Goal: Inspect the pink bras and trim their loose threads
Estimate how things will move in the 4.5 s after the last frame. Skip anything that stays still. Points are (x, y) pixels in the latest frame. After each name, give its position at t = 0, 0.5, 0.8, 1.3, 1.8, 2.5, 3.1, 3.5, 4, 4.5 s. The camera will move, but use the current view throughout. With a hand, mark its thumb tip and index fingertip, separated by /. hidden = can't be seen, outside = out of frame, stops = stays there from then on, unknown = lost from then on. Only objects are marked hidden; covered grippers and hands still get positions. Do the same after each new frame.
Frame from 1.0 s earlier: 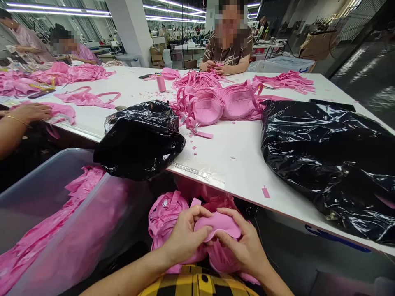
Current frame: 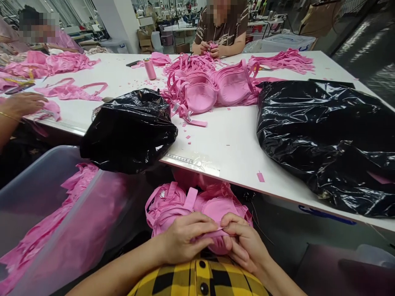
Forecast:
pink oval foam pad: (217, 238) (220, 235) (219, 235) (222, 237) (240, 222) hidden hidden hidden hidden hidden
pink padded bra: (197, 219) (197, 219) (197, 219) (197, 219) (202, 234) (201, 233) (198, 231) (199, 235) (201, 237) (203, 237)
left hand: (211, 240)/(224, 229) (216, 224)/(217, 228) (222, 231)/(223, 229) (221, 233)/(225, 237) (230, 216)/(235, 223) (232, 222)/(238, 223) (231, 217)/(224, 216) (227, 232)/(224, 226) (228, 230)/(227, 230) (229, 229)/(229, 233)
right hand: (223, 227)/(221, 225) (223, 239)/(215, 224) (227, 233)/(218, 228) (227, 237)/(221, 232) (259, 231)/(253, 228) (256, 224)/(246, 221) (242, 232)/(233, 231) (236, 228)/(232, 225) (240, 230)/(234, 231) (244, 233)/(233, 234)

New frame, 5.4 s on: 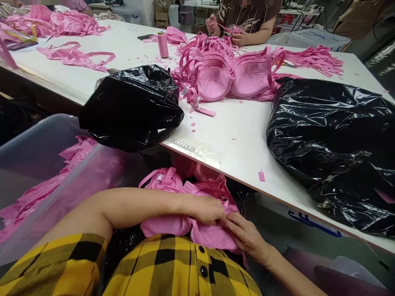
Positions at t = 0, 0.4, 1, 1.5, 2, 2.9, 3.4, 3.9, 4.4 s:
pink padded bra: (191, 224) (186, 224) (184, 225) (183, 223) (183, 224) (185, 223) (181, 224) (191, 217) (203, 201)
left hand: (215, 221)/(216, 228) (220, 216)/(219, 220) (223, 218)/(227, 221) (221, 218)/(221, 219) (223, 218)/(223, 223) (227, 213)/(230, 222) (213, 213)/(206, 217) (226, 196)/(223, 200) (212, 208)/(203, 211)
right hand: (230, 227)/(220, 224) (221, 220)/(221, 223) (222, 221)/(222, 209) (223, 221)/(222, 225) (222, 220)/(220, 222) (229, 226)/(224, 217) (226, 243)/(222, 235) (220, 218)/(214, 215) (223, 212)/(218, 196)

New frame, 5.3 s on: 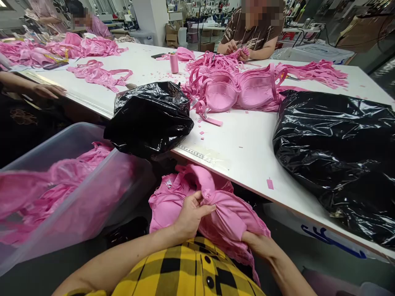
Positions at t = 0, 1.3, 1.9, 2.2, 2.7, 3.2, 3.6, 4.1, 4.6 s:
pink padded bra: (211, 203) (200, 199) (194, 196) (198, 196) (197, 197) (199, 196) (193, 199) (196, 199) (199, 230)
left hand: (218, 206)/(211, 199) (216, 204)/(212, 202) (213, 205)/(209, 201) (220, 219)/(217, 209) (221, 214)/(216, 209) (219, 212)/(213, 203) (207, 195)/(206, 193) (174, 193)/(178, 180) (141, 218)/(161, 211)
right hand: (227, 230)/(219, 216) (236, 215)/(232, 206) (233, 213)/(232, 212) (230, 215)/(232, 213) (226, 212)/(237, 215) (226, 210)/(228, 199) (224, 207)/(220, 208) (241, 207)/(232, 194) (242, 224)/(235, 220)

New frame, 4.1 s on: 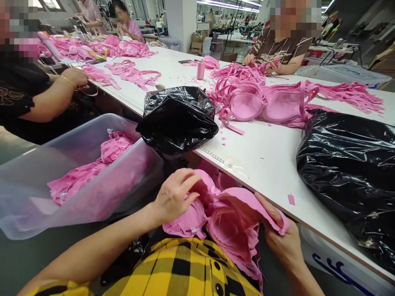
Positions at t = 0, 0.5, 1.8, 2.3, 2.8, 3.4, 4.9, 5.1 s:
pink padded bra: (214, 200) (216, 229) (207, 225) (207, 225) (207, 225) hidden hidden hidden
pink oval foam pad: hidden hidden hidden hidden hidden (254, 273) (233, 242) (237, 245)
pink padded bra: hidden hidden hidden hidden (216, 176) (181, 187) (207, 230) (207, 230)
left hand: (196, 189)/(202, 178) (167, 206)/(184, 204) (210, 203)/(216, 199) (220, 183)/(223, 177) (210, 172)/(214, 171) (191, 200)/(200, 197) (232, 240)/(230, 242) (236, 242)/(232, 244)
right hand: (260, 217)/(251, 202) (260, 233)/(251, 228) unknown

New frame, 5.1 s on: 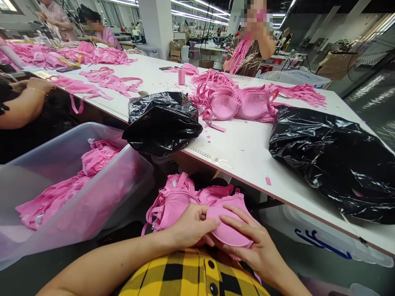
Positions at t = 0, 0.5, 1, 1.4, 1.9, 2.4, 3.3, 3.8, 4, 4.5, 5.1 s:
pink oval foam pad: (228, 226) (235, 228) (232, 230) (223, 225) (212, 208) (203, 203) (205, 198) (206, 200) (206, 201) (204, 201) (203, 194)
pink padded bra: (200, 215) (200, 215) (200, 215) (200, 215) (200, 215) (200, 215) (200, 215) (200, 215) (200, 215) (200, 215) (207, 228)
left hand: (227, 222)/(225, 226) (237, 230)/(236, 227) (231, 244)/(230, 219) (218, 222)/(219, 220) (215, 214)/(214, 213) (205, 203)/(205, 197) (207, 197)/(209, 195) (206, 200)/(207, 196) (207, 205)/(210, 196) (204, 199)/(206, 193) (209, 193)/(213, 197)
right hand: (224, 243)/(219, 218) (237, 234)/(231, 228) (234, 233)/(230, 231) (221, 231)/(216, 216) (217, 216)/(216, 211) (213, 211)/(210, 201) (212, 206)/(212, 196) (212, 205)/(208, 200) (215, 206)/(209, 203) (213, 212)/(207, 202) (216, 199)/(210, 192)

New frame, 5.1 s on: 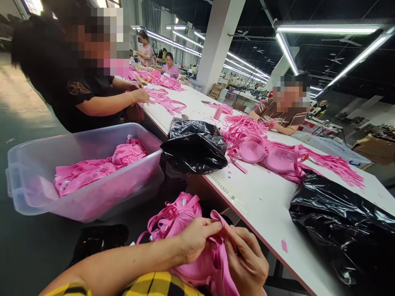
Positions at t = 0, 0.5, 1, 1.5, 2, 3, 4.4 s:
pink oval foam pad: (219, 224) (214, 216) hidden hidden hidden hidden hidden
pink padded bra: (214, 261) (211, 264) (212, 263) (205, 259) (204, 260) (204, 263) (208, 256)
left hand: (227, 225)/(226, 231) (219, 215)/(218, 229) (186, 213)/(177, 225) (160, 227)/(159, 228) (165, 231)/(162, 232) (170, 240)/(175, 238) (184, 234)/(185, 240)
right hand: (229, 235)/(229, 225) (218, 234)/(214, 225) (206, 233)/(200, 233) (179, 233)/(179, 243) (180, 236)/(182, 244) (190, 237)/(183, 234) (189, 241)/(186, 240)

